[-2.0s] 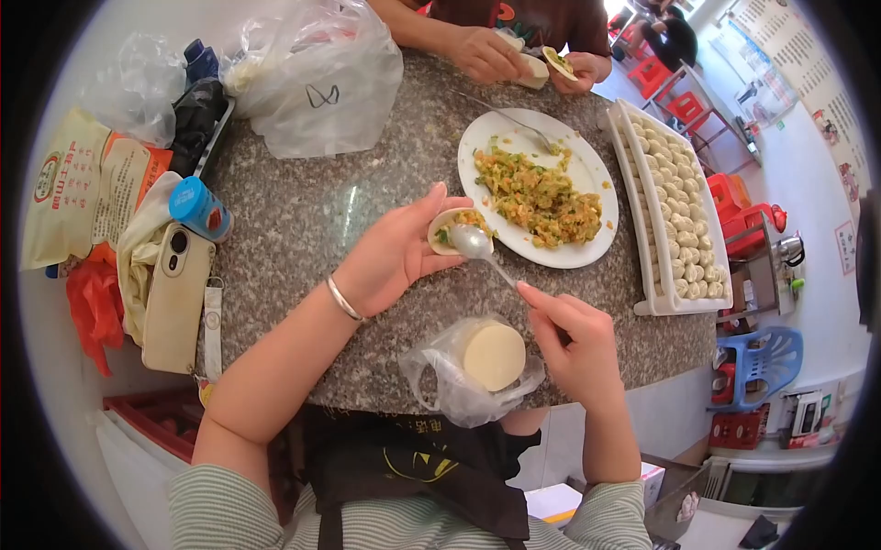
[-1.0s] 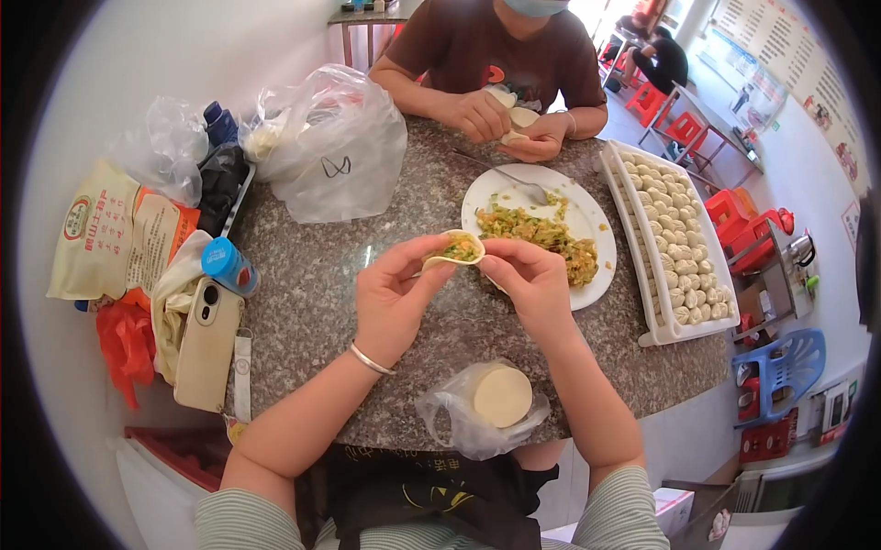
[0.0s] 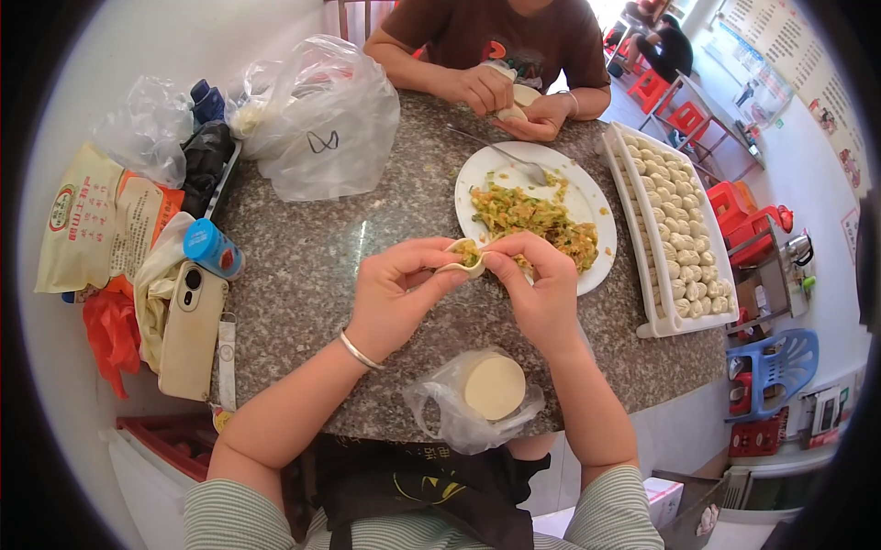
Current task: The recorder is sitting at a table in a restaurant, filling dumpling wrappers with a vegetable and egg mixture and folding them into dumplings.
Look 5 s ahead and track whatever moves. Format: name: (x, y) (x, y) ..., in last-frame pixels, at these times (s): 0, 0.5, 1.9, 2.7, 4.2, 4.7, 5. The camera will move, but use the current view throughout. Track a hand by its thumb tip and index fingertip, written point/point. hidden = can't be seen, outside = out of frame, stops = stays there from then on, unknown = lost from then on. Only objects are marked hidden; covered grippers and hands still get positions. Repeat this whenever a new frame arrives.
dumpling wrapper with filling: (464, 257) (458, 260) (476, 268) (476, 272) (478, 277) (469, 278) (471, 285)

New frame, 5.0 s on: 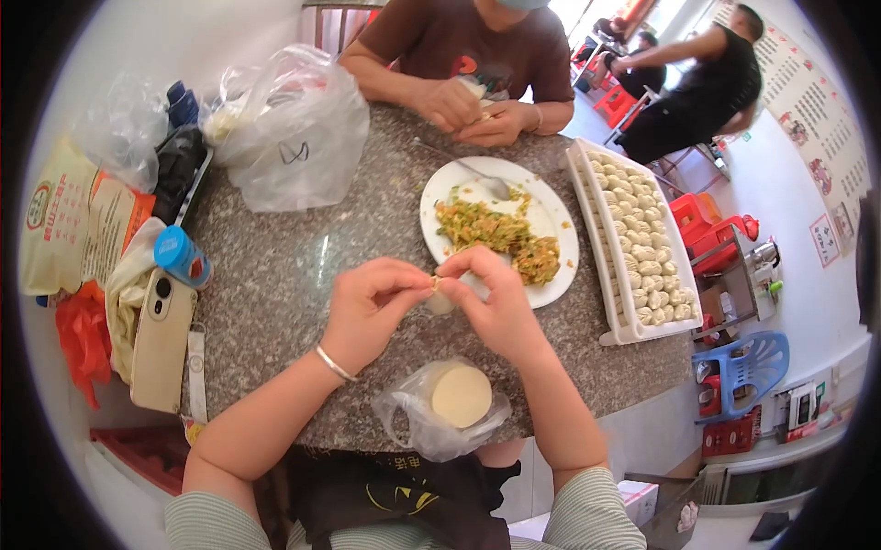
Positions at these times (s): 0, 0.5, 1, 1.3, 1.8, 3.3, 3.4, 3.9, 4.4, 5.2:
metal spoon: (538, 312) (538, 312) (538, 312) (538, 312) (538, 312) (538, 312) (538, 312) (538, 312) (538, 312) (520, 295)
dumpling wrapper with filling: (439, 296) (441, 288) (438, 291) (441, 295) (456, 285) (643, 250) (677, 252) (687, 278) (718, 284) hidden
round dumpling wrapper: (461, 395) (461, 395) (461, 395) (461, 395) (461, 395) (461, 395) (461, 395) (461, 395) (466, 393) (445, 316)
left hand: (423, 294)/(427, 285) (423, 282)/(424, 268) (416, 277)/(416, 272) (419, 286)/(423, 272) (405, 265)/(425, 259) (428, 350)/(434, 338) (435, 383)/(446, 361) (447, 384)/(454, 366) (460, 376)/(459, 371) (434, 302)/(449, 297)
right hand: (446, 281)/(450, 276) (443, 277)/(447, 275) (432, 281)/(439, 276) (435, 277)/(443, 274) (451, 267)/(446, 253) (577, 249)/(590, 217) (659, 245)/(667, 231) (680, 271)/(683, 274) (568, 276)/(573, 263) (524, 318)/(528, 295)

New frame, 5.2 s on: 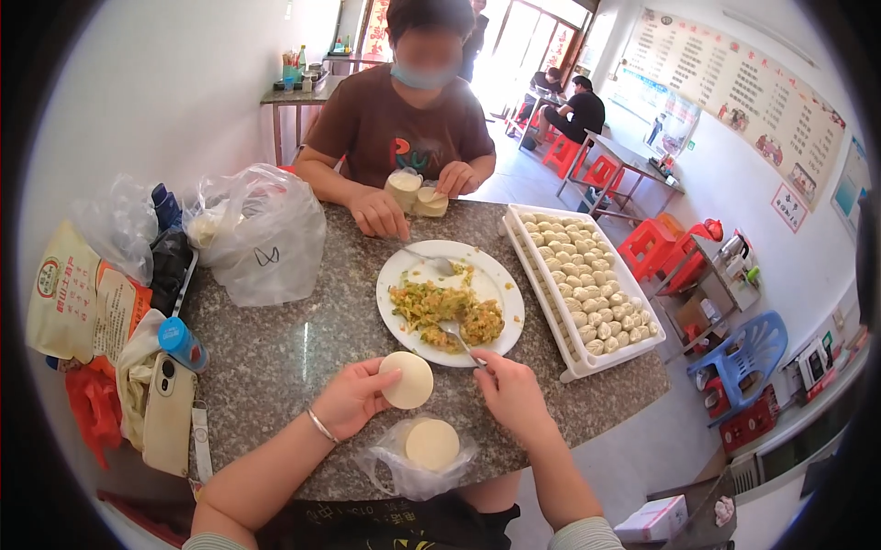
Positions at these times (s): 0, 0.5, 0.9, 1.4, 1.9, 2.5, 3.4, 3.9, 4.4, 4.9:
metal spoon: (471, 353) (467, 342) (454, 357) (435, 364) (430, 363) (430, 365) (434, 359) (433, 365) (462, 343) hidden
round dumpling wrapper: (406, 379) (406, 377) (408, 369) (402, 353) (397, 354) (392, 350) (391, 347) (379, 346) (389, 346) (386, 330)
left hand: (395, 369)/(409, 364) (394, 360)/(412, 360) (388, 354)/(415, 355) (380, 339)/(408, 337) (376, 333)/(404, 332) (365, 326)/(400, 333) (364, 323)/(402, 330) (361, 321)/(393, 326) (396, 353)/(397, 330) (381, 349)/(381, 329)
right hand: (479, 372)/(479, 352) (481, 374)/(474, 357) (475, 384)/(468, 368) (465, 397)/(456, 377) (461, 391)/(452, 373) (455, 390)/(446, 373) (457, 386)/(448, 367) (465, 394)/(452, 376) (478, 356)/(475, 343) (408, 329)/(404, 324)

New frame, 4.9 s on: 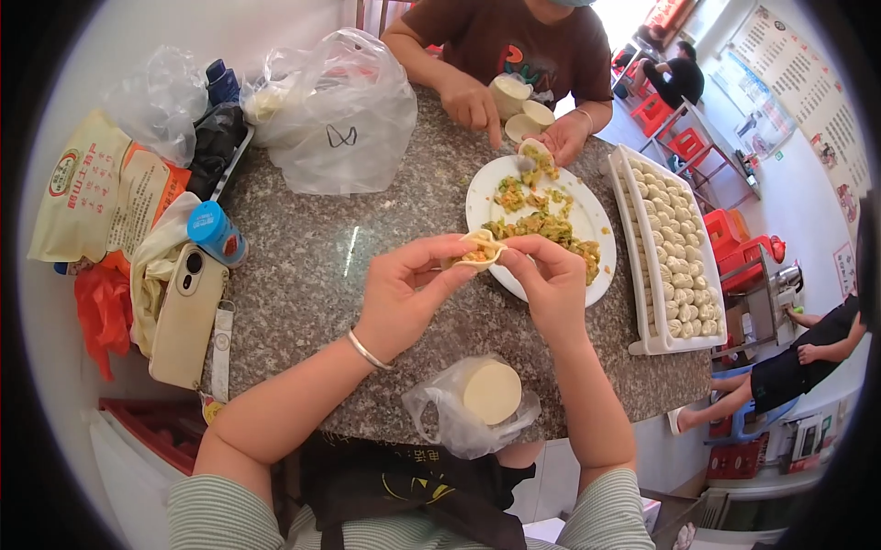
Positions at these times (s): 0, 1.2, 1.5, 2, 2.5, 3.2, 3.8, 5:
round dumpling wrapper: (478, 250) (473, 274) (484, 276) (482, 276) (474, 276) (484, 280) (485, 287) (481, 292)
left hand: (466, 272)/(470, 248) (469, 287)/(463, 267) (472, 293)/(477, 274) (469, 288)/(472, 271) (470, 278)/(470, 265) stops
right hand: (502, 254)/(497, 246) (495, 278)/(496, 275) (501, 273)/(503, 270) (500, 273)/(503, 271) (494, 276)/(498, 270) (498, 274)/(502, 269) (492, 278)/(498, 274) (493, 278)/(495, 274)

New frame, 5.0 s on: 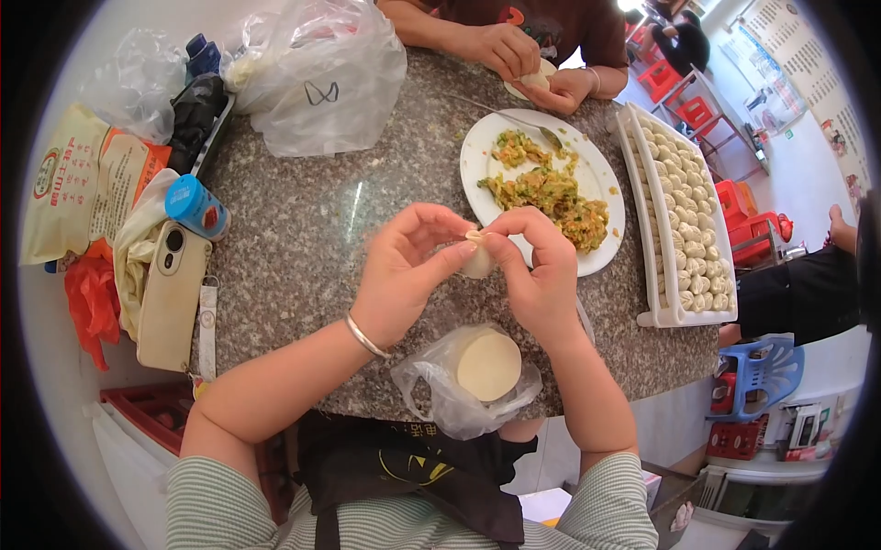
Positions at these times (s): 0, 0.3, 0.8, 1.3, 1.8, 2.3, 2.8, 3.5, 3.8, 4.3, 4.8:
metal spoon: (584, 319) (584, 319) (584, 319) (584, 319) (584, 319) (584, 319) (584, 319) (558, 249) (569, 268) (535, 275) (521, 268)
round dumpling wrapper: (476, 254) (470, 254) (477, 257) (480, 231) (647, 207) (716, 250) hidden hidden hidden hidden hidden
round dumpling wrapper: (489, 366) (489, 366) (489, 366) (489, 366) (489, 366) (489, 366) (489, 364) (487, 297) (482, 289) (500, 261) (482, 249)
left hand: (467, 243)/(470, 226) (463, 240)/(469, 235) (468, 255)/(479, 231) (452, 206)/(481, 205) (478, 333)/(486, 313) (477, 357)/(485, 335) (485, 356)/(488, 337) (488, 273)/(497, 263) (473, 256)/(494, 266) (468, 227)/(508, 239) (449, 211)/(491, 229)
right hand: (490, 238)/(492, 234) (481, 238)/(486, 238) (494, 243)/(498, 240) (504, 221)/(507, 205) (642, 219)/(655, 193) (720, 240)/(721, 241) (679, 234)/(679, 226) (561, 287)/(566, 256) (584, 307)/(581, 285) (553, 323)/(550, 298) (546, 310)/(544, 287)

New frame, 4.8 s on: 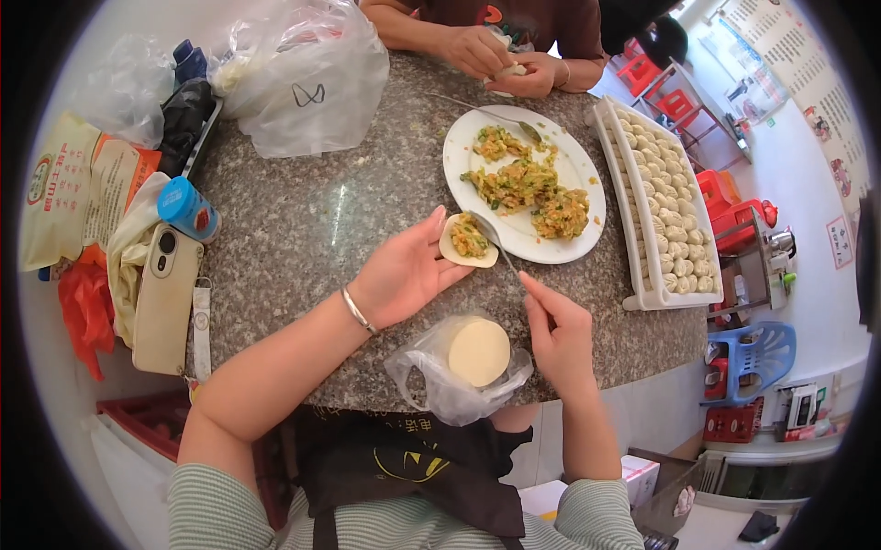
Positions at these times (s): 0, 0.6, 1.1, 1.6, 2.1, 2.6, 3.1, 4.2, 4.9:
metal spoon: (507, 257) (500, 262) (485, 266) (527, 232) (562, 287) (562, 287) (562, 287) hidden hidden
round dumpling wrapper: (468, 241) (461, 233) (454, 236) (450, 223) (452, 202) (450, 217) (456, 231) (467, 237) (465, 245)
left hand: (434, 205)/(475, 222) (432, 202)/(468, 212) (435, 204)/(463, 214) (455, 240)/(454, 207) (436, 227)/(438, 202) (439, 232)/(445, 215) (444, 233)/(443, 221) (448, 243)/(450, 221) (450, 244)/(454, 233)
right hand: (533, 299)/(530, 276) (527, 308)/(521, 285) (521, 314)/(516, 285) (524, 261)/(525, 239) (476, 209)/(471, 203) (472, 224)/(475, 218) (470, 228)/(477, 226) (477, 227)/(479, 226) (471, 234)/(476, 231)

